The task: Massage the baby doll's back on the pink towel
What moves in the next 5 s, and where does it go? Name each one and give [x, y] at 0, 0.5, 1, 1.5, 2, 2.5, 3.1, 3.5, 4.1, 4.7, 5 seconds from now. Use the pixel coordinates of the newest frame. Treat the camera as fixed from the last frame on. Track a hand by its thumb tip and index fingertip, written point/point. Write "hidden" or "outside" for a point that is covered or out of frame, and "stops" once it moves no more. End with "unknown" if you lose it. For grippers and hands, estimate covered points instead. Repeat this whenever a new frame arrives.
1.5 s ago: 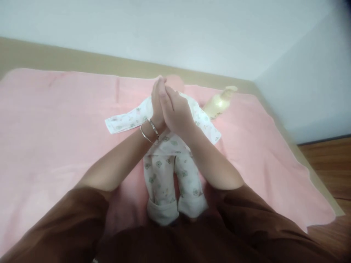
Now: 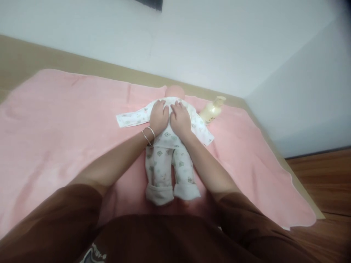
left hand: [168, 104]/[168, 102] [166, 110]/[168, 104] [164, 110]/[168, 104] [164, 110]/[168, 104] [165, 111]/[169, 105] [166, 111]/[167, 103] [171, 108]/[171, 108] [173, 115]/[177, 113] [175, 113]/[174, 111] [169, 111]/[173, 103] [169, 111]/[173, 104]
right hand: [174, 113]/[170, 105] [178, 109]/[181, 102] [173, 112]/[171, 103] [170, 115]/[166, 106] [172, 115]/[176, 106] [178, 106]/[180, 100] [178, 112]/[176, 113] [178, 109]/[178, 107] [180, 108]/[177, 110] [176, 113]/[177, 112] [176, 112]/[175, 111]

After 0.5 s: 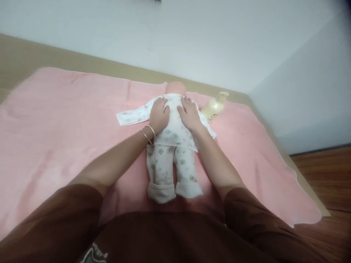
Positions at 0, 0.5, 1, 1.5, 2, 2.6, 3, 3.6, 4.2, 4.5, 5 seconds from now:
left hand: [166, 107]/[168, 101] [165, 107]/[168, 101] [165, 107]/[168, 101] [165, 108]/[169, 102] [166, 108]/[168, 100] [172, 105]/[172, 105] [174, 112]/[178, 110] [175, 110]/[174, 109] [169, 108]/[173, 100] [169, 108]/[173, 101] [174, 109]/[175, 103]
right hand: [179, 106]/[181, 98] [174, 109]/[172, 100] [170, 112]/[166, 103] [173, 112]/[176, 103] [178, 103]/[181, 96] [178, 109]/[176, 110] [179, 106]/[179, 104] [180, 105]/[178, 107] [176, 110]/[178, 109] [176, 109]/[176, 108] [178, 105]/[179, 104]

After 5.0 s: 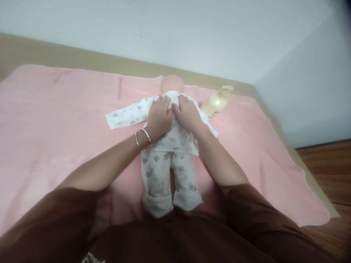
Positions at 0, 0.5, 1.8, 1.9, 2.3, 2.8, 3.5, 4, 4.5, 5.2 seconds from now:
left hand: [170, 108]/[172, 100] [168, 106]/[168, 100] [167, 103]/[169, 100] [167, 103]/[168, 100] [174, 112]/[175, 104] [165, 101]/[171, 104] [170, 108]/[173, 100] [168, 107]/[168, 95] stops
right hand: [174, 103]/[176, 101] [174, 106]/[174, 101] [173, 107]/[174, 100] [172, 110]/[174, 102] [178, 100]/[175, 104] [173, 110]/[174, 108] [176, 102]/[176, 101] [177, 106]/[178, 101] [177, 103]/[176, 106] [175, 110]/[176, 104]

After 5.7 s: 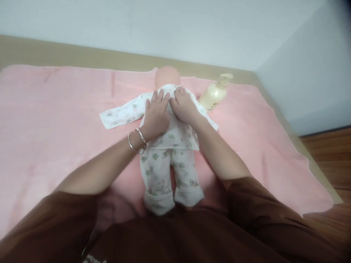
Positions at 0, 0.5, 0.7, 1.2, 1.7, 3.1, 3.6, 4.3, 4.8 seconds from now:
left hand: [166, 110]/[171, 93] [160, 106]/[166, 90] [159, 104]/[164, 90] [156, 99]/[160, 91] [157, 97]/[160, 92] unknown
right hand: [172, 97]/[174, 92] [171, 103]/[169, 102] [176, 92]/[173, 82] [167, 102]/[162, 91] [169, 100]/[164, 87] [172, 99]/[158, 82] [239, 57]/[236, 37] [213, 64]/[205, 73] [211, 66]/[207, 80]

